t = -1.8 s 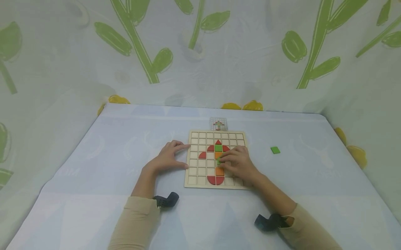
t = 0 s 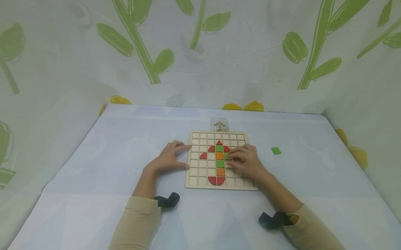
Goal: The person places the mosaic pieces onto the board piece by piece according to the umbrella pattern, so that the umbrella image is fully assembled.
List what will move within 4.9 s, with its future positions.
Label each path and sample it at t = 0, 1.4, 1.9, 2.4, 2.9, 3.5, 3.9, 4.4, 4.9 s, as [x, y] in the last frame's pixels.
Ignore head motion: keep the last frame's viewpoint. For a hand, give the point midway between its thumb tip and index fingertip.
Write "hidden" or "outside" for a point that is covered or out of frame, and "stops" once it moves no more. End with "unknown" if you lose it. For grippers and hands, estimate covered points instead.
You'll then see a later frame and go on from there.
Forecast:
green square mosaic tile: [276, 151] hidden hidden [276, 151] [276, 150] [275, 149] [273, 150] [268, 150] [264, 147]
right hand: [226, 161] [250, 153] [260, 151] [270, 152] [274, 152] [276, 152] [274, 152] [270, 151] [266, 148]

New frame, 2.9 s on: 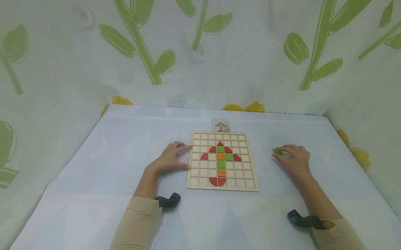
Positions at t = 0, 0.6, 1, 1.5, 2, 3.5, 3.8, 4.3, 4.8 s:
green square mosaic tile: [277, 151] [276, 150] [274, 151] [269, 150] [265, 147] [243, 143] [240, 142] [232, 142] hidden
right hand: [275, 153] [277, 153] [275, 153] [271, 152] [267, 149] [244, 146] [239, 144] [232, 144] unknown

